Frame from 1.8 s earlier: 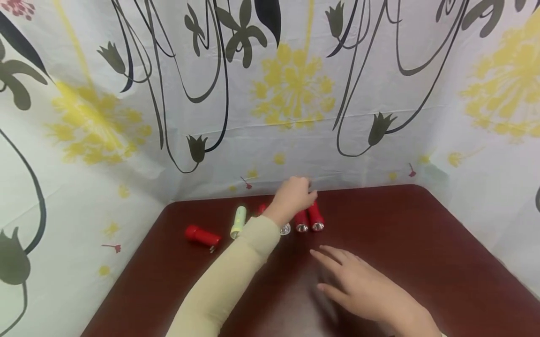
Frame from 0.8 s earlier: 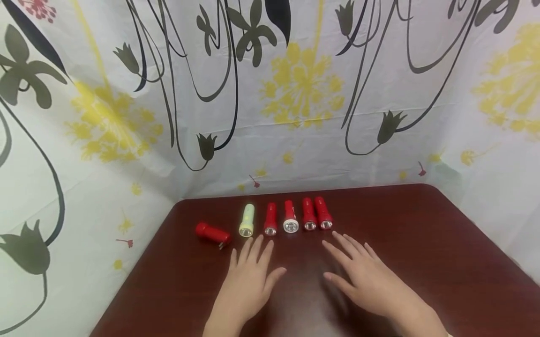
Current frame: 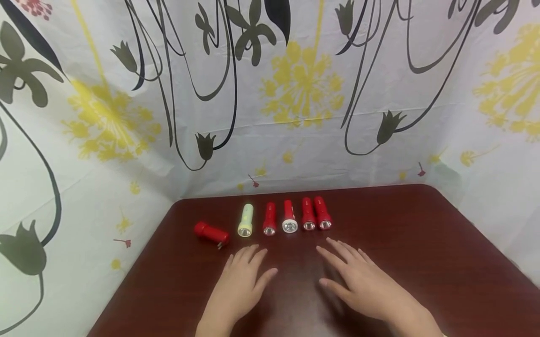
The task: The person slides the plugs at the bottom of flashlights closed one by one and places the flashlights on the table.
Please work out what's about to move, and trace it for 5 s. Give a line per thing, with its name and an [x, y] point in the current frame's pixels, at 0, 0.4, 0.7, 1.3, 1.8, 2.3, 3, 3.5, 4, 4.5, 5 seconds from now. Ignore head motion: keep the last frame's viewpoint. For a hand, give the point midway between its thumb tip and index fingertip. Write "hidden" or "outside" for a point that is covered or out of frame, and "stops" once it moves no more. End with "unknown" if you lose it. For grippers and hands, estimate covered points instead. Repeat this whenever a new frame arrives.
red flashlight with sliding plug: [211, 233] [211, 233] [211, 233] [211, 233] [211, 233] [215, 235] [214, 237] [218, 226] [239, 227] [264, 243] [270, 244]
left hand: [276, 260] [276, 262] [276, 264] [272, 265] [242, 245] [224, 233] [222, 237] [228, 228] [251, 230] [278, 245] [283, 246]
right hand: [323, 265] [323, 266] [323, 268] [318, 264] [296, 261] [281, 271] [284, 272] [289, 259] [304, 245] [311, 256] [316, 265]

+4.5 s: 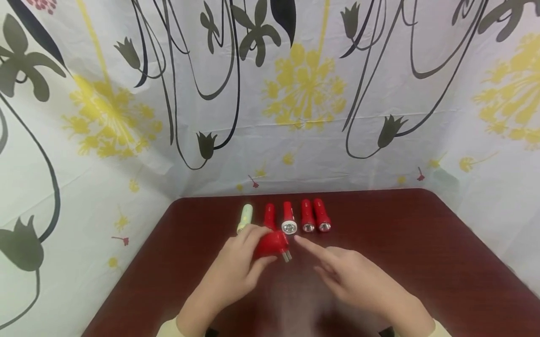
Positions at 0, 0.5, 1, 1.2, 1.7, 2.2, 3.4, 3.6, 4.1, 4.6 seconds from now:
red flashlight with sliding plug: [266, 244] [271, 246] [272, 246] [272, 246] [273, 249] [278, 253] [276, 257] [274, 258] [267, 260] [265, 259]
left hand: [279, 247] [284, 247] [284, 247] [284, 248] [285, 250] [290, 255] [288, 257] [285, 257] [278, 258] [276, 257]
right hand: [312, 258] [316, 267] [314, 267] [314, 268] [312, 271] [313, 272] [321, 263] [323, 266] stops

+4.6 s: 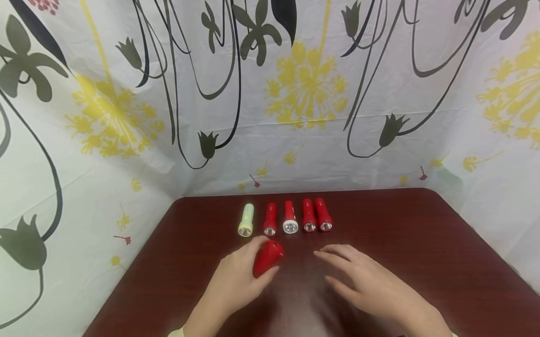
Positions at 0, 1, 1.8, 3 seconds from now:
red flashlight with sliding plug: [266, 258] [289, 210] [348, 197] [342, 216]
left hand: [277, 257] [300, 199] [354, 189] [351, 205]
right hand: [325, 269] [312, 281] [314, 286] [320, 292]

